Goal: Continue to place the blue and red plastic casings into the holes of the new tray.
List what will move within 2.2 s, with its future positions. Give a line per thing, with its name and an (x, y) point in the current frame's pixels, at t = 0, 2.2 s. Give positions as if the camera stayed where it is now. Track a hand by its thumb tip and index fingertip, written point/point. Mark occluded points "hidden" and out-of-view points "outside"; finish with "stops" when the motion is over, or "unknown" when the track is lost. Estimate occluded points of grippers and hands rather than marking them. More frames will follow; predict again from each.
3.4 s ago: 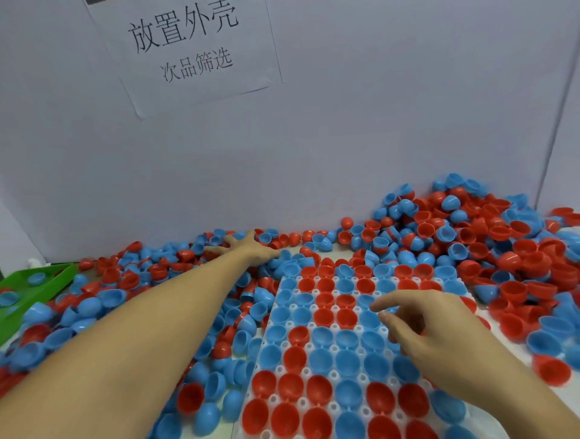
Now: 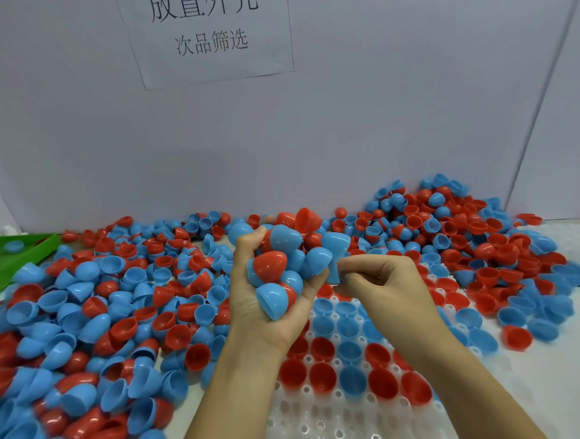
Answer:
blue plastic casing: (335, 246) (483, 395)
right hand: (343, 272)/(326, 266) (466, 392)/(459, 378)

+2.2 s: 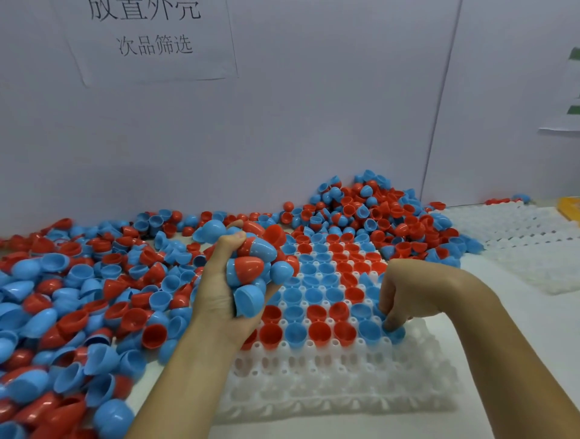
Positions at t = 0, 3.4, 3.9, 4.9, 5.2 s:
handful of red and blue casings: (254, 264) (225, 259) (237, 257) (245, 257) (245, 259)
left hand: (252, 233)/(254, 244) (220, 226)/(227, 226) (235, 226)/(240, 226) (248, 230)/(251, 229) (251, 233)/(249, 238)
right hand: (382, 331)/(378, 323) (403, 311)/(400, 308) (341, 259)/(333, 259) (285, 222)/(283, 220) (279, 242)/(279, 231)

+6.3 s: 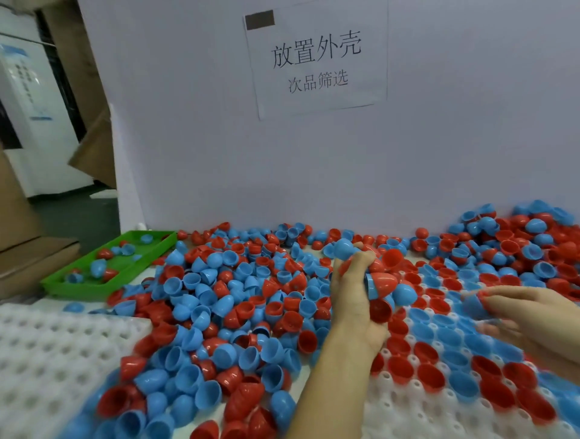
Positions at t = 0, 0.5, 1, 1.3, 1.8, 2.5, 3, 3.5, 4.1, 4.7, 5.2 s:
handful of red and blue casings: (381, 279) (373, 285) (381, 288) (385, 291) (373, 283) (374, 287) (342, 276) (340, 273) (338, 273) (345, 275) (384, 289)
nested blue and red casing: (477, 306) (231, 161) hidden hidden hidden hidden hidden hidden hidden hidden hidden
red plastic casing: hidden hidden hidden hidden hidden (448, 275) (447, 286) (419, 299) (366, 406) stops
red plastic casing: hidden hidden hidden hidden (404, 267) (430, 256) (452, 268) (415, 278) (366, 374) stops
left hand: (380, 253)/(375, 256) (370, 252)/(368, 252) (390, 259)/(390, 259) (397, 257)/(398, 257) (380, 251)/(393, 259) (374, 253)/(376, 262) (340, 244)/(345, 254) (338, 242)/(342, 252) (334, 245)/(340, 255) (344, 245)/(349, 258) (410, 268)/(410, 259)
right hand: (476, 305)/(464, 305) (381, 233)/(359, 182) (409, 271)/(400, 264) (401, 272)/(393, 264) (406, 262)/(397, 249) (445, 278)/(451, 264) (453, 293)/(452, 268) (413, 289)/(411, 289) (369, 388)/(395, 390) (369, 328)/(386, 351) (423, 270)/(418, 269)

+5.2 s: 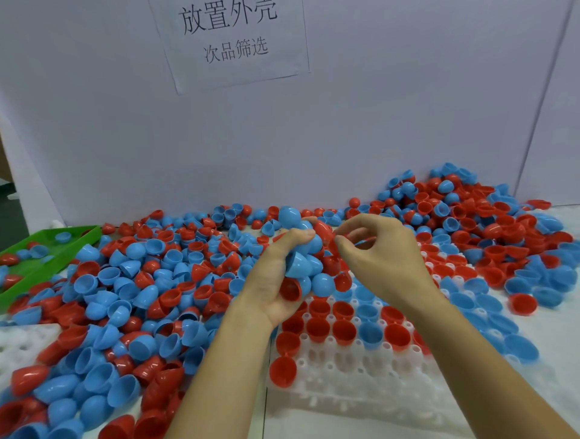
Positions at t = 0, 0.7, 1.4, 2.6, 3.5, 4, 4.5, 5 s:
handful of red and blue casings: (302, 258) (300, 256) (291, 254) hidden (289, 250) (294, 252) (289, 250) (289, 252)
red plastic casing: hidden hidden (335, 266) hidden (312, 375) stops
red plastic casing: (324, 234) (333, 240) (322, 243) hidden (315, 347) stops
red plastic casing: hidden hidden hidden hidden (318, 240) (331, 262) (344, 282) (349, 373)
red plastic casing: hidden hidden hidden hidden hidden (333, 239) (339, 256) (338, 349)
left hand: (322, 235)/(327, 227) (316, 229)/(316, 228) (300, 223)/(300, 223) unknown
right hand: (337, 235)/(333, 235) (359, 241)/(350, 230) (336, 259)/(319, 249) unknown

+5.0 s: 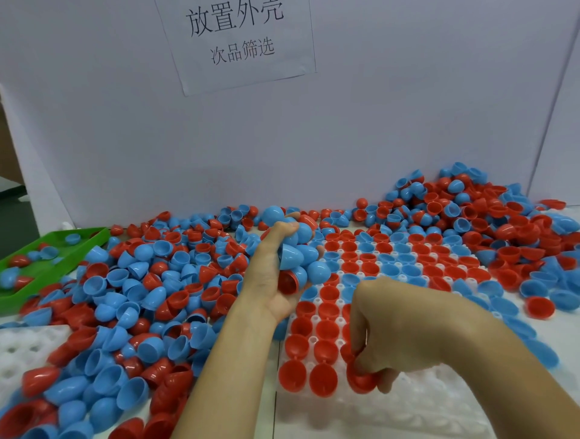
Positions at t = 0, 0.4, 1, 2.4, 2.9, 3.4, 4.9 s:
handful of red and blue casings: (297, 253) (300, 254) (306, 254) (315, 265) (316, 264) (316, 263) (323, 267)
blue plastic casing: hidden hidden hidden (384, 310) (389, 348) (396, 390) (396, 390)
blue plastic casing: hidden hidden hidden (374, 292) (379, 326) (385, 363) (385, 363)
left hand: (303, 225)/(308, 222) (304, 227)/(311, 224) (319, 226)/(320, 228) (327, 243)/(320, 235) unknown
right hand: (360, 362)/(361, 357) (350, 367)/(359, 353) (306, 269)/(313, 240) (368, 302)/(372, 297) unknown

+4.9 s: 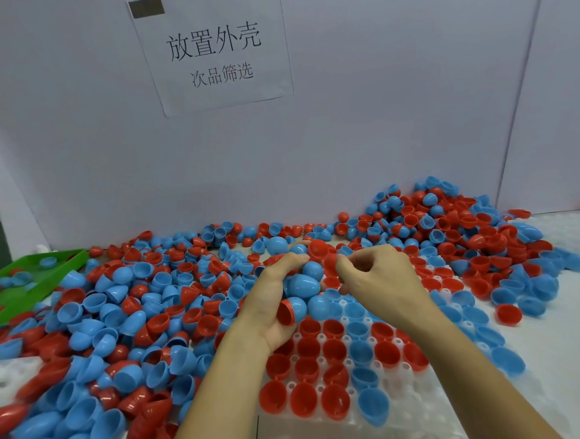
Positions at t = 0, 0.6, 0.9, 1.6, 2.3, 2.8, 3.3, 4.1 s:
handful of red and blue casings: (302, 285) (304, 289) (302, 287) (308, 286) (318, 290) (318, 291) (321, 292) (328, 296)
red plastic casing: (333, 262) (335, 283) (356, 286) (374, 336) (400, 410) stops
red plastic casing: (318, 250) (326, 260) (343, 267) (375, 316) (391, 383) (392, 380) stops
left hand: (316, 256)/(321, 253) (322, 260)/(332, 257) (315, 259)/(319, 255) (317, 253)/(321, 252) (331, 261)/(332, 255) (328, 257)/(332, 255) (334, 261)/(342, 255) (345, 265)/(357, 273)
right hand: (338, 257)/(341, 289) (338, 273)/(322, 268) (353, 277)/(347, 275) (364, 327)/(381, 330) (387, 401)/(390, 385) (377, 392)/(377, 379) (378, 299)/(367, 295) (346, 262)/(336, 261)

